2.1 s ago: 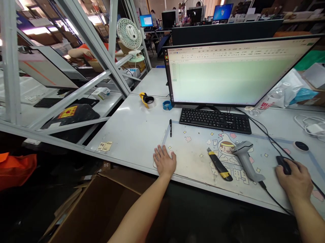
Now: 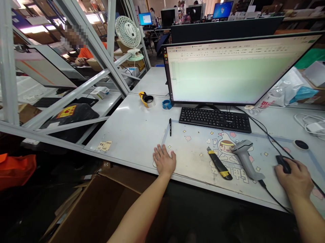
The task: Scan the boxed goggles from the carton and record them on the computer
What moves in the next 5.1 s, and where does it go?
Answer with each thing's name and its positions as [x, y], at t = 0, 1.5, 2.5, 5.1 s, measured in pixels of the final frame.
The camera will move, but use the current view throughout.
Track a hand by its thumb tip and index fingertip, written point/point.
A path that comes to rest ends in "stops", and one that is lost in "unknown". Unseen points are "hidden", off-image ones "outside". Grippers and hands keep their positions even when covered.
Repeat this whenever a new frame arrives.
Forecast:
left hand: [170, 152]/[162, 145] [170, 152]/[162, 146] [170, 152]/[162, 146] outside
right hand: [280, 162]/[285, 158] [279, 162]/[289, 158] [278, 162]/[287, 156] outside

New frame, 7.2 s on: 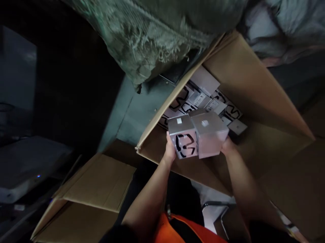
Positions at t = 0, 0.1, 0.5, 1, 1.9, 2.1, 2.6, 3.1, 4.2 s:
silver goggles box: [211, 135] [220, 147] hidden hidden hidden hidden hidden hidden hidden
silver goggles box: [183, 137] [184, 148] hidden hidden hidden hidden hidden hidden hidden
silver goggles box: [199, 113] [204, 123] hidden hidden hidden hidden hidden hidden hidden
left hand: [166, 130]/[177, 130] [163, 139]/[172, 138] unknown

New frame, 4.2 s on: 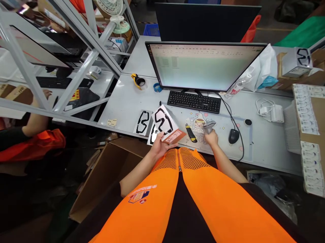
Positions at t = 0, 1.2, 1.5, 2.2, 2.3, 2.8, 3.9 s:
gray barcode scanner: [209, 128] [203, 133] [204, 133] [199, 131] [196, 132] [184, 132] [193, 132]
silver goggles box: [167, 125] [116, 116] [105, 114] [81, 112] stops
silver goggles box: [143, 123] [143, 123] [143, 123] [139, 113] [138, 112] [163, 116] [121, 116]
right hand: [205, 133]/[209, 131] [200, 139]/[203, 141] [201, 139]/[204, 140] [195, 138]/[198, 139] [192, 139]/[195, 139] [184, 141]/[185, 138] [191, 139]/[194, 140]

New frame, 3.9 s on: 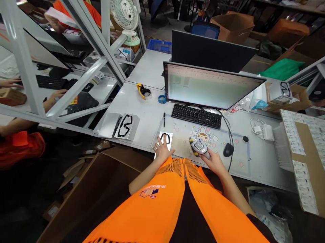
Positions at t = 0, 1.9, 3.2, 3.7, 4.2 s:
gray barcode scanner: [201, 147] [207, 139] [208, 147] stops
silver goggles box: [110, 126] [110, 126] [107, 120] hidden hidden
silver goggles box: [126, 126] [126, 126] [118, 125] hidden hidden
silver goggles box: [164, 142] [150, 130] [132, 127] stops
left hand: [173, 148]/[163, 134] [154, 139]/[149, 124] [109, 124]/[99, 122] unknown
right hand: [200, 154]/[202, 156] [206, 146]/[208, 143] [124, 131]/[139, 123] [186, 175]/[185, 172] outside

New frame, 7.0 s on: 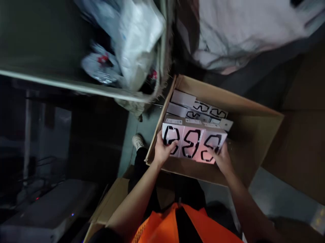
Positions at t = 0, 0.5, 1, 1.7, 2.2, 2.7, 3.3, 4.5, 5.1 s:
silver goggles box: [172, 140] hidden hidden outside hidden hidden outside hidden hidden
silver goggles box: [191, 143] hidden hidden hidden hidden hidden hidden hidden outside

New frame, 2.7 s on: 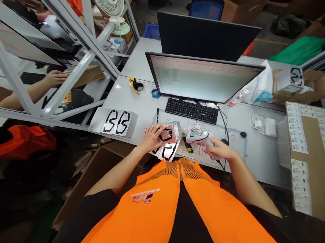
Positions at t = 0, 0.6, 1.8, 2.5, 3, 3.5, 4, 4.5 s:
gray barcode scanner: [199, 137] [201, 137] [200, 136] [201, 134] [204, 138] [206, 135] [203, 132] [202, 141]
silver goggles box: [169, 133] [137, 127] [134, 125] stops
silver goggles box: [156, 150] [156, 150] [168, 135] [149, 130] [144, 130] stops
silver goggles box: [168, 151] [168, 151] [168, 151] [168, 151] [179, 142] [178, 142] [173, 139] [159, 129]
left hand: [162, 141]/[165, 125] [144, 129]/[137, 119] [164, 144]/[161, 128] [154, 136]/[146, 124] [176, 147]/[170, 131] [167, 153]/[169, 138] [169, 151]/[165, 135] [164, 136]/[153, 126]
right hand: [201, 149]/[199, 146] [200, 147]/[204, 147] [202, 146]/[201, 146] [201, 143]/[206, 145] [204, 146]/[208, 148] [209, 143]/[207, 145] [203, 139]/[205, 140] [200, 149]/[206, 142]

